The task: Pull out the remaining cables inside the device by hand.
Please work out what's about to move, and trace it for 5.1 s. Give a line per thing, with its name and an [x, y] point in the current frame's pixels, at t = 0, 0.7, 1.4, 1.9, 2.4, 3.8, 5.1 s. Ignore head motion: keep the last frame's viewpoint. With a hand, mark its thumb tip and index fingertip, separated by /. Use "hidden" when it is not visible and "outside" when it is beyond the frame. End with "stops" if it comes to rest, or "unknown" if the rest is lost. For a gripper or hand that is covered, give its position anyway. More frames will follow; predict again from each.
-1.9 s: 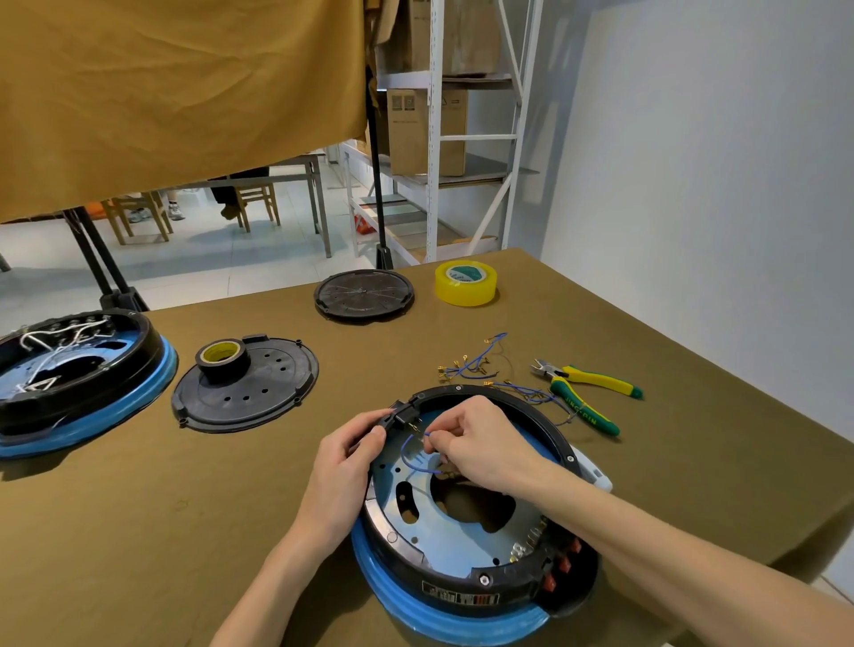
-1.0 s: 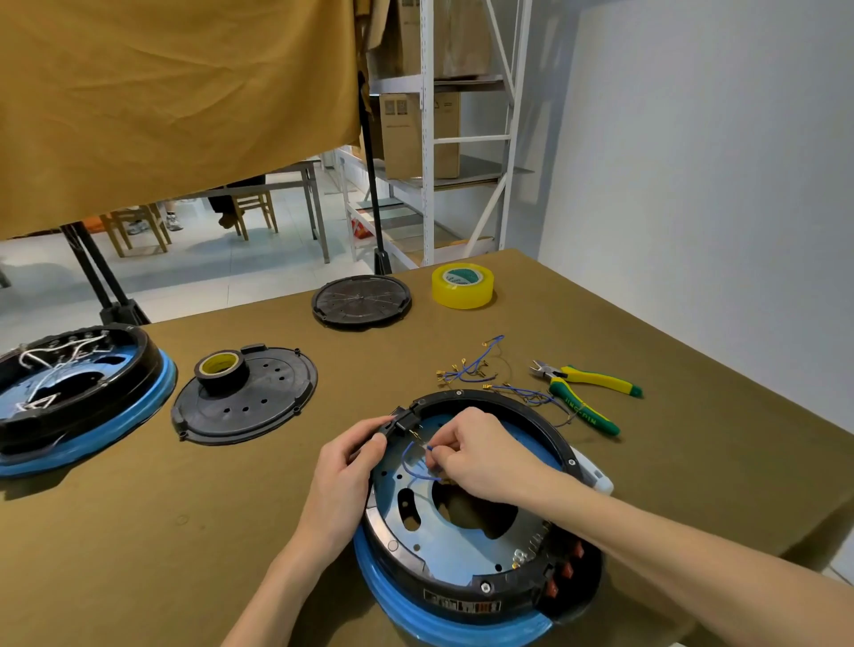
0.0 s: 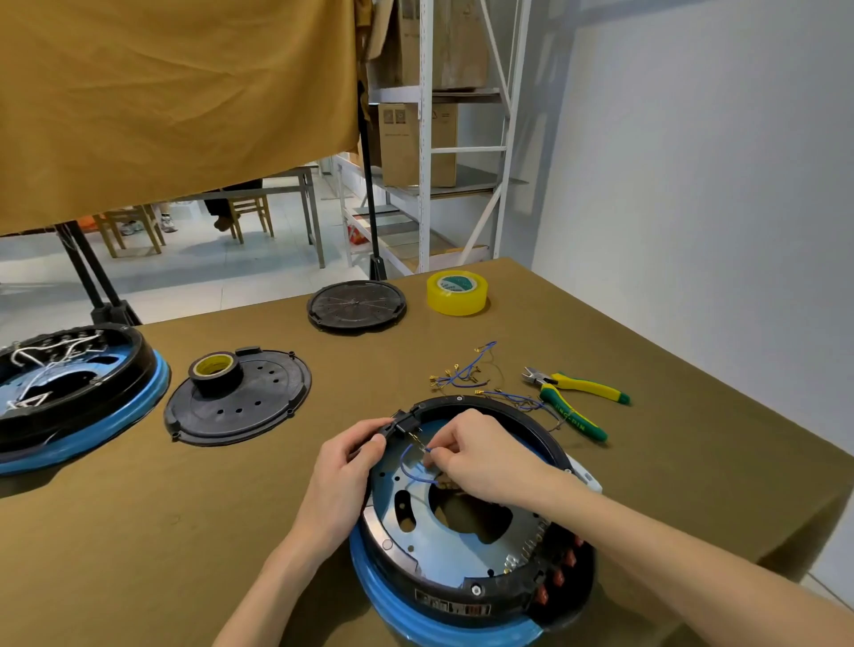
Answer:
round black and blue device base with red terminals: [468, 520] [475, 504] [475, 510] [471, 512] [471, 513] [471, 520] [451, 499]
yellow and green cutting pliers: [563, 394] [556, 382] [481, 392] [467, 450] [464, 452] [468, 456] [501, 427]
short blue wire with metal terminal: [406, 470] [436, 452] [436, 452] [436, 452] [423, 456] [420, 467] [432, 440]
left hand: [381, 437]/[403, 425] [392, 426]/[408, 415] [390, 429]/[406, 418] [386, 431]/[403, 420] [387, 431]/[403, 420] [384, 433]/[405, 420] [379, 410]/[392, 404]
right hand: [435, 449]/[431, 474] [535, 387]/[568, 387] [465, 404]/[490, 401] [442, 458]/[490, 446] [436, 458]/[481, 445] [448, 463]/[488, 443] [470, 443]/[504, 416]

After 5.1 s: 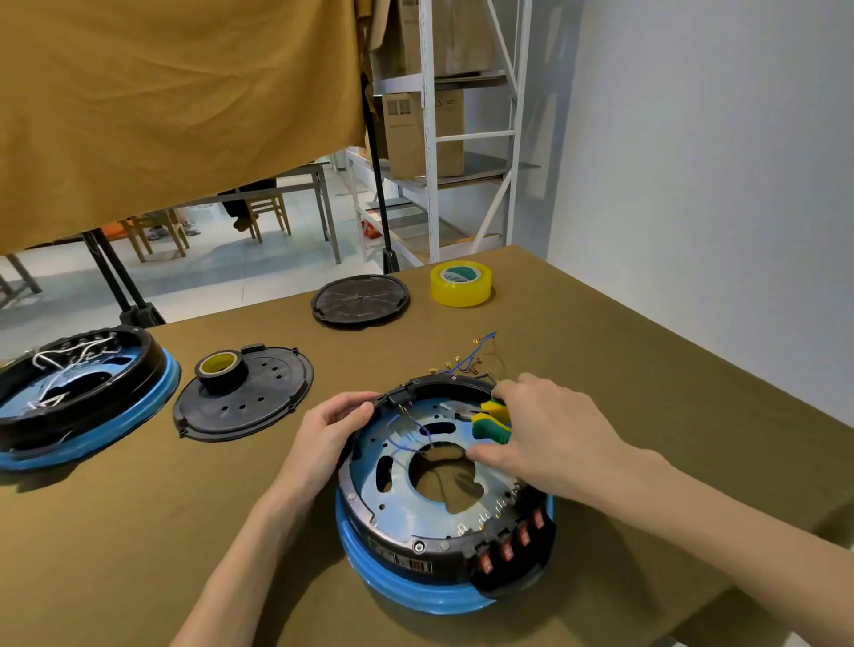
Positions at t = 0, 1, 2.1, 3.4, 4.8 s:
round black and blue device base with red terminals: [444, 492] [458, 501] stops
yellow and green cutting pliers: [488, 420] [424, 406] [430, 434] [435, 433] [433, 449]
short blue wire with metal terminal: [420, 434] [406, 448] [396, 466] stops
left hand: [371, 404]/[384, 398] [398, 433]/[400, 440] [369, 443]/[374, 409] [367, 439]/[378, 408] [366, 435]/[389, 400]
right hand: [458, 437]/[495, 409] [412, 426]/[424, 424] [407, 450]/[459, 433] [411, 443]/[467, 439] [407, 458]/[451, 433]

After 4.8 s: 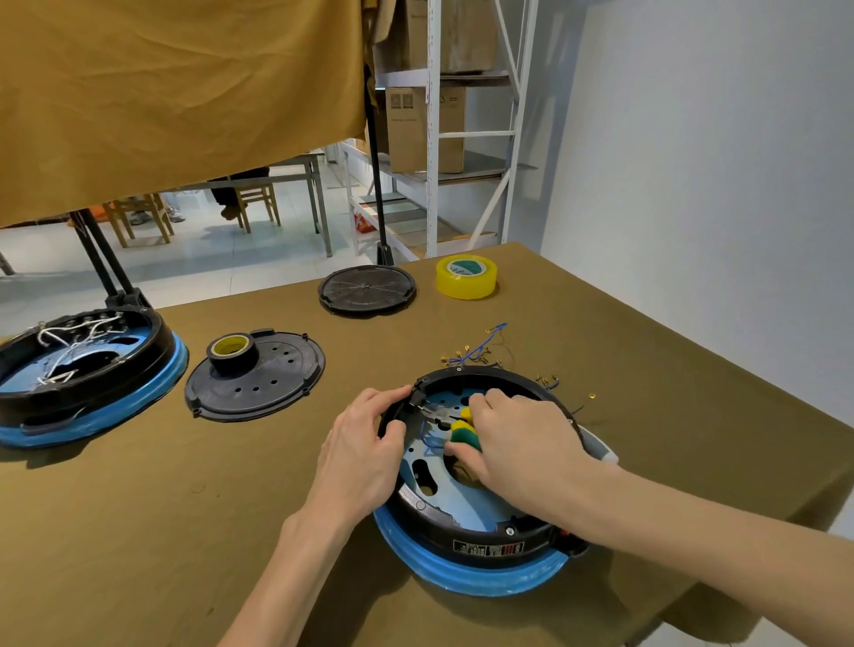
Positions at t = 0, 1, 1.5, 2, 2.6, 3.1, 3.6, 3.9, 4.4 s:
yellow and green cutting pliers: [460, 427] [469, 430] [462, 425] [463, 428] [469, 425] [561, 367] [571, 385] stops
short blue wire with metal terminal: [432, 442] [433, 442] [431, 443] [432, 443] [431, 442] [450, 433] [450, 433] [427, 437] [432, 421]
right hand: [434, 436]/[473, 414] [438, 438]/[485, 432] [432, 435]/[479, 421] [435, 438]/[474, 414] [442, 434]/[482, 421] [540, 367]/[572, 387] [438, 395]/[447, 411] [408, 413]/[435, 415] [442, 403]/[440, 415]

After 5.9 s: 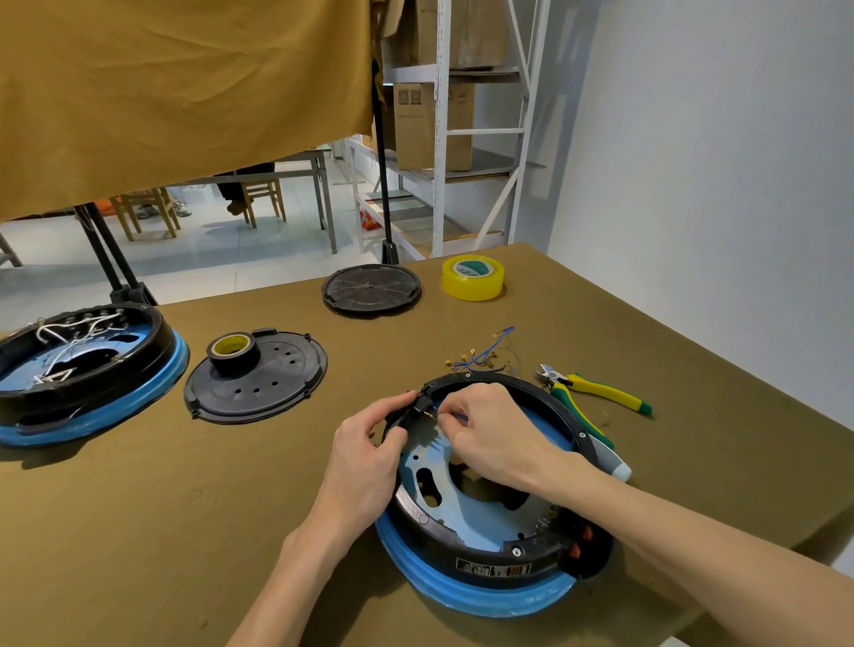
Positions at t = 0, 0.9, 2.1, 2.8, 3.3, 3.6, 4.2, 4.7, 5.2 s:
yellow and green cutting pliers: [579, 394] [579, 394] [579, 394] [579, 394] [579, 394] [579, 394] [565, 379] [567, 308] [473, 426]
short blue wire with metal terminal: [435, 419] [439, 419] [442, 424] [442, 423] [441, 421] [443, 427] [462, 433] [462, 433] hidden
right hand: [450, 415]/[462, 439] [454, 417]/[469, 440] [459, 425]/[477, 446] [460, 423]/[480, 443] [462, 424]/[480, 445] [457, 422]/[453, 443] [541, 385]/[580, 386] [553, 308]/[560, 326] [452, 433]/[491, 413]

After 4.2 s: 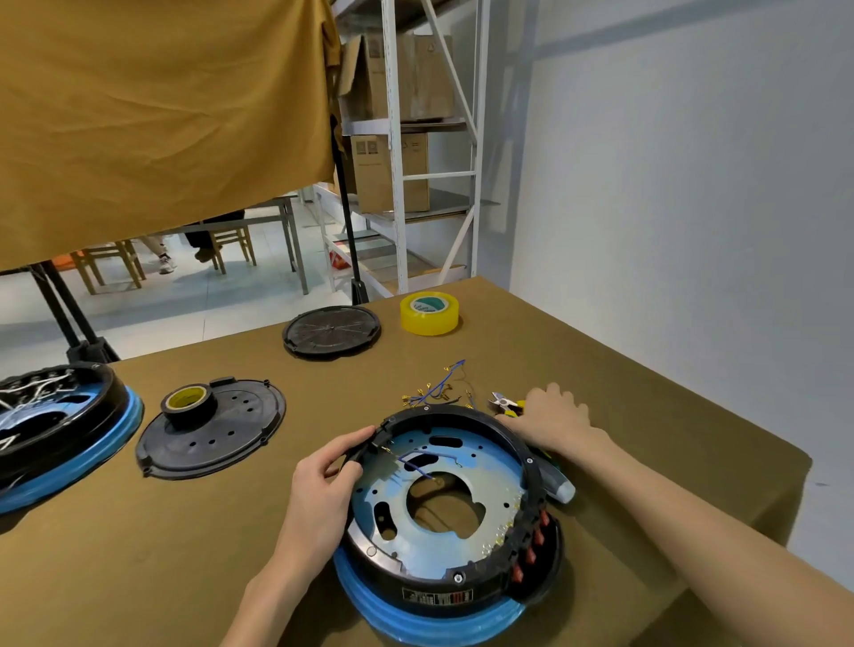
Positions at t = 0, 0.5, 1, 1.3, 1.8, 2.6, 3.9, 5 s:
yellow and green cutting pliers: [514, 406] [499, 340] [416, 460] [412, 459] [413, 462] [416, 467] [416, 473] [412, 476]
right hand: [491, 413]/[530, 411] [487, 340]/[498, 356] [395, 468]/[435, 445] [391, 473]/[430, 445] [392, 471]/[433, 448] [395, 476]/[438, 461] [399, 483]/[440, 463] [403, 491]/[437, 461]

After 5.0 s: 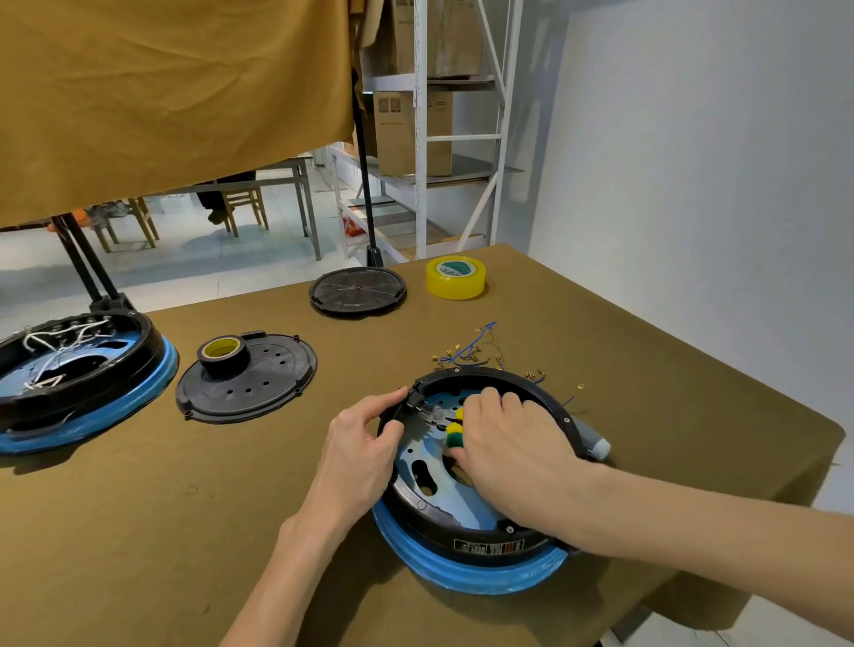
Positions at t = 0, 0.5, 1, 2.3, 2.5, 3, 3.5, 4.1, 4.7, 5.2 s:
yellow and green cutting pliers: [454, 427] [482, 424] [474, 410] [463, 423] [470, 424] [469, 374] [444, 379] [464, 434] [458, 435] [460, 441]
short blue wire with metal terminal: hidden [449, 421] [439, 425] [435, 429] [437, 432] [439, 437] [439, 437] [422, 442] stops
left hand: [396, 417]/[407, 381] [386, 412]/[399, 379] [378, 419]/[402, 382] [383, 418]/[401, 386] [382, 418]/[402, 386] [392, 407]/[401, 384] [380, 418]/[377, 384] [373, 425]/[379, 387] [370, 425]/[380, 389] [371, 427]/[387, 396]
right hand: [445, 440]/[477, 414] [467, 439]/[500, 417] [445, 423]/[490, 417] [442, 437]/[472, 415] [447, 434]/[478, 416] [454, 386]/[484, 362] [425, 401]/[434, 362] [440, 461]/[448, 409] [433, 460]/[456, 437] [435, 458]/[467, 453]

